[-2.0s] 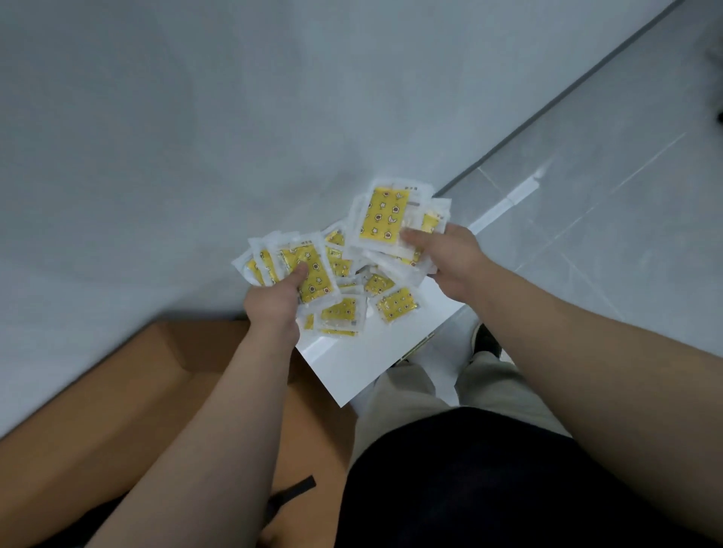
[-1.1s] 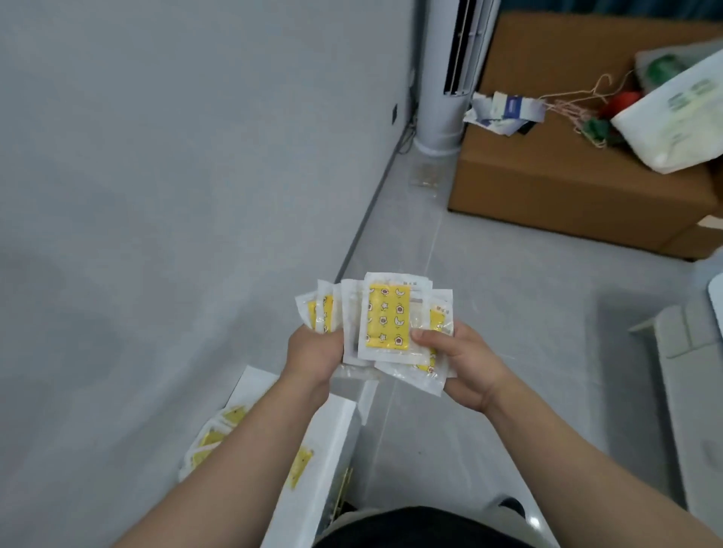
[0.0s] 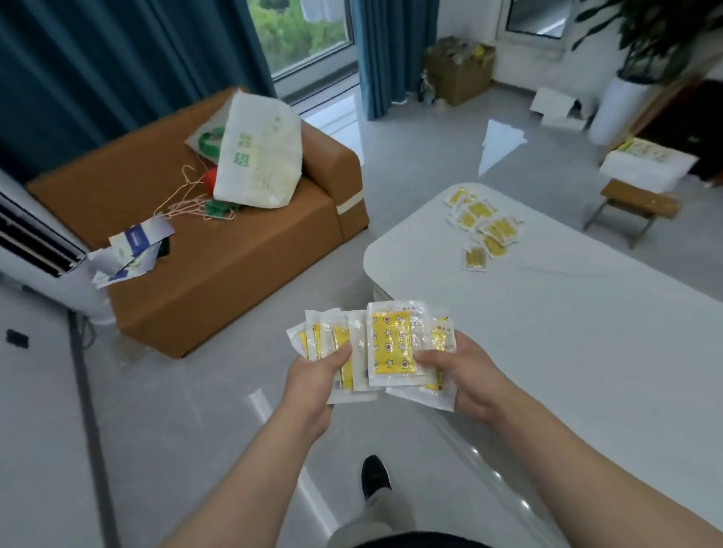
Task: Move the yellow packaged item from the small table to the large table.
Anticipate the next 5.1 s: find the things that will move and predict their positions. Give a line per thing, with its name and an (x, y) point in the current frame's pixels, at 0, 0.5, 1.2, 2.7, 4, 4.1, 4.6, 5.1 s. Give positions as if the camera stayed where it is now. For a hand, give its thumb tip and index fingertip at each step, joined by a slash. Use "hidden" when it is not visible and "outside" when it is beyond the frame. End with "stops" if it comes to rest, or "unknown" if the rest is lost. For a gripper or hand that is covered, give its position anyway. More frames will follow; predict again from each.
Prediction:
bunch of yellow packets: (332, 353) (434, 242) (504, 226) (509, 241) (509, 241) (509, 241) (509, 241) hidden
bunch of yellow packets: (403, 348) (486, 269) (535, 237) (537, 242) (537, 242) (537, 242) (537, 242) hidden
left hand: (352, 349)/(351, 340) (456, 243)/(448, 244) (517, 230)/(502, 236) (485, 192)/(480, 189) (370, 200)/(371, 200) (363, 219)/(363, 219) (254, 417)/(250, 416) outside
right hand: (415, 362)/(413, 340) (490, 276)/(497, 267) (539, 239)/(546, 238) (527, 204)/(525, 209) (393, 164)/(397, 180) (382, 183)/(385, 197) (269, 362)/(282, 374) outside

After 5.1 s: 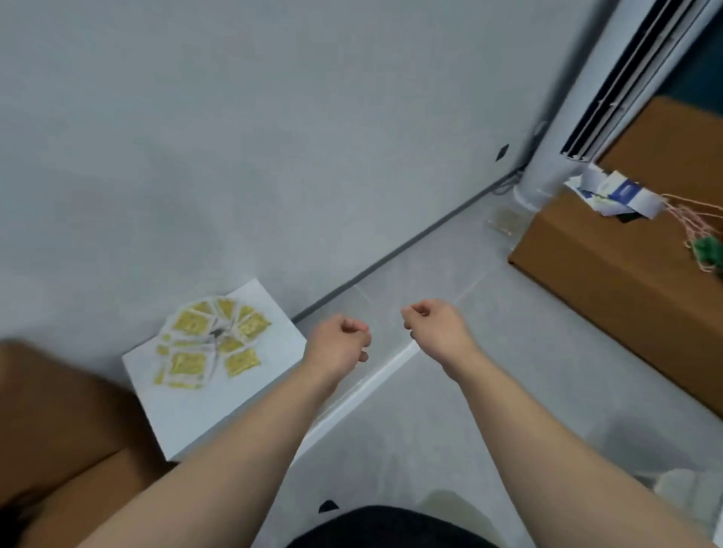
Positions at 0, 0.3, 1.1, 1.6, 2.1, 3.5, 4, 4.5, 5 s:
bunch of yellow packets: (186, 365) (186, 365) (186, 365) (186, 365) (186, 364) (161, 324) (229, 253) (419, 329) (679, 514)
bunch of yellow packets: hidden hidden (246, 342) (246, 342) (244, 341) (233, 304) (292, 275) (480, 411) outside
left hand: (367, 339)/(367, 333) (255, 342)/(258, 338) (182, 352)/(173, 355) (197, 361)/(164, 358) (196, 359)/(169, 365) (171, 321)/(157, 323) (236, 257)/(228, 250) (423, 344)/(423, 324) outside/(697, 518)
right hand: (406, 310)/(405, 328) (297, 299)/(302, 314) (245, 335)/(256, 326) (242, 358)/(240, 310) (247, 347)/(250, 313) (239, 297)/(245, 292) (298, 273)/(310, 274) (491, 427)/(505, 433) outside

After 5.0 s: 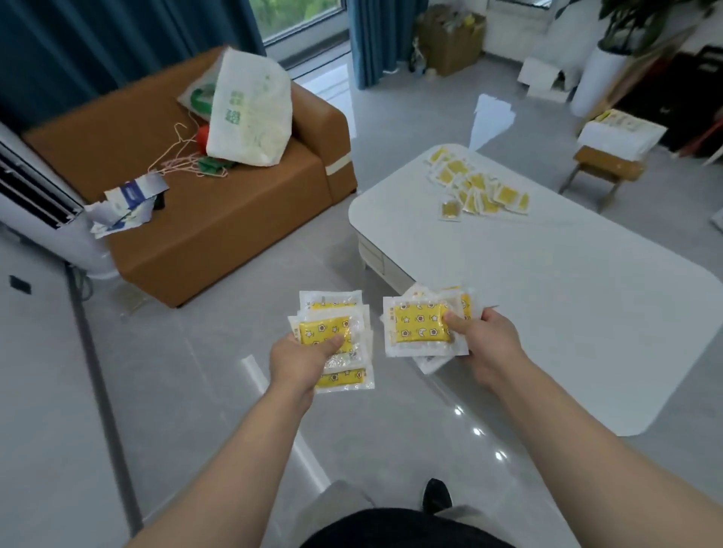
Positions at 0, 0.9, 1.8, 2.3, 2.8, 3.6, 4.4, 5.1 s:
bunch of yellow packets: (331, 339) (430, 189) (498, 200) (507, 205) (499, 197) (499, 197) (499, 197) hidden
bunch of yellow packets: (427, 323) (507, 230) (527, 212) (534, 210) (530, 208) (530, 208) hidden hidden
left hand: (346, 341)/(331, 334) (438, 195)/(432, 191) (504, 205)/(497, 203) (515, 203)/(496, 207) (500, 182)/(487, 186) (400, 137)/(395, 149) (230, 259)/(230, 260) outside
right hand: (444, 317)/(448, 312) (517, 228)/(523, 226) (528, 207)/(538, 213) (532, 212)/(550, 218) (536, 193)/(538, 205) (444, 134)/(447, 139) (252, 211)/(261, 222) (138, 467)/(160, 467)

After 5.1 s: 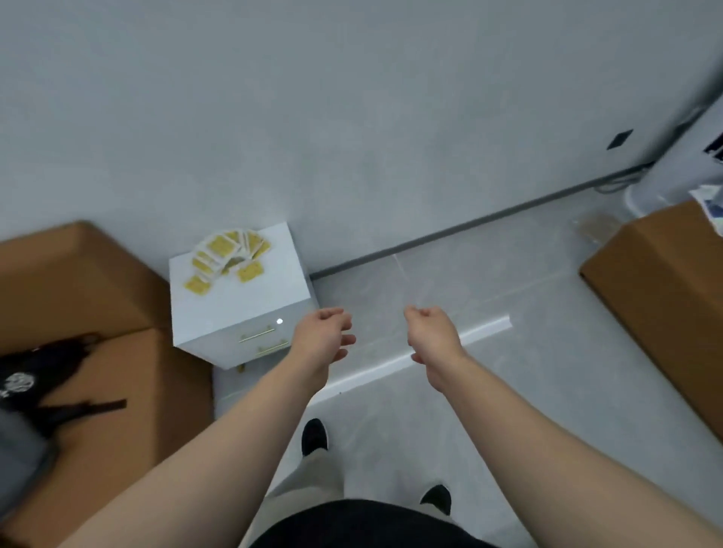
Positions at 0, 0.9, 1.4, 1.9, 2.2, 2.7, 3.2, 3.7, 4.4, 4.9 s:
bunch of yellow packets: (215, 253) (215, 253) (215, 253) (215, 253) (215, 253) (221, 248) (218, 248) (215, 250) (195, 235) (163, 200)
bunch of yellow packets: (246, 243) (246, 243) (246, 243) (246, 243) (246, 243) (246, 243) (245, 241) (242, 252) (224, 258) (206, 236)
left hand: (345, 315)/(344, 313) (168, 246)/(172, 250) (162, 223)/(165, 225) (189, 235)/(186, 241) (218, 244)/(200, 245) (220, 246)/(203, 241) (218, 245)/(203, 242) (214, 244)/(206, 251) (199, 227)/(184, 234) (172, 195)/(147, 198)
right hand: (411, 305)/(407, 320) (243, 235)/(247, 248) (231, 233)/(233, 244) (224, 258)/(222, 263) (239, 259)/(246, 268) (240, 246)/(244, 256) (242, 250)/(242, 247) (242, 258)/(240, 256) (231, 264)/(229, 264) (213, 242)/(209, 243)

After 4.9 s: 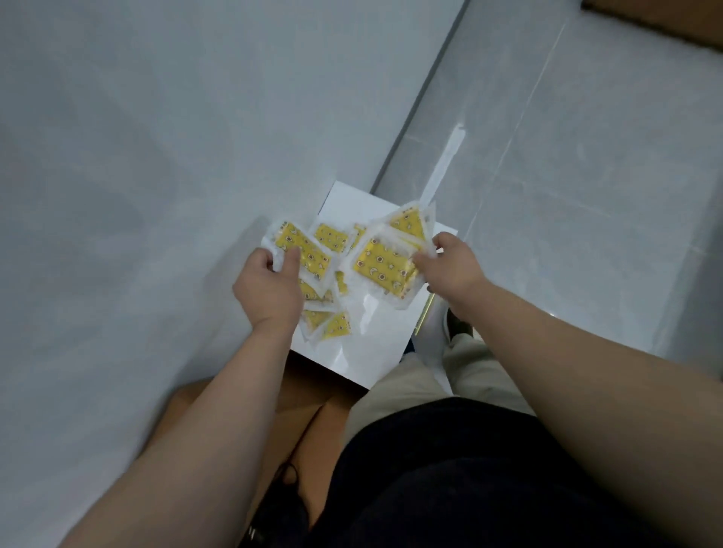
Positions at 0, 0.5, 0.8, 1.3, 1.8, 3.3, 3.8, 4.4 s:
bunch of yellow packets: (303, 262) (612, 126) outside outside outside outside outside outside
bunch of yellow packets: (392, 255) (681, 186) outside outside outside outside outside outside
left hand: (294, 247)/(274, 280) (565, 100)/(509, 138) outside outside outside outside outside outside
right hand: (417, 253)/(425, 257) (719, 196)/outside outside outside outside outside outside outside

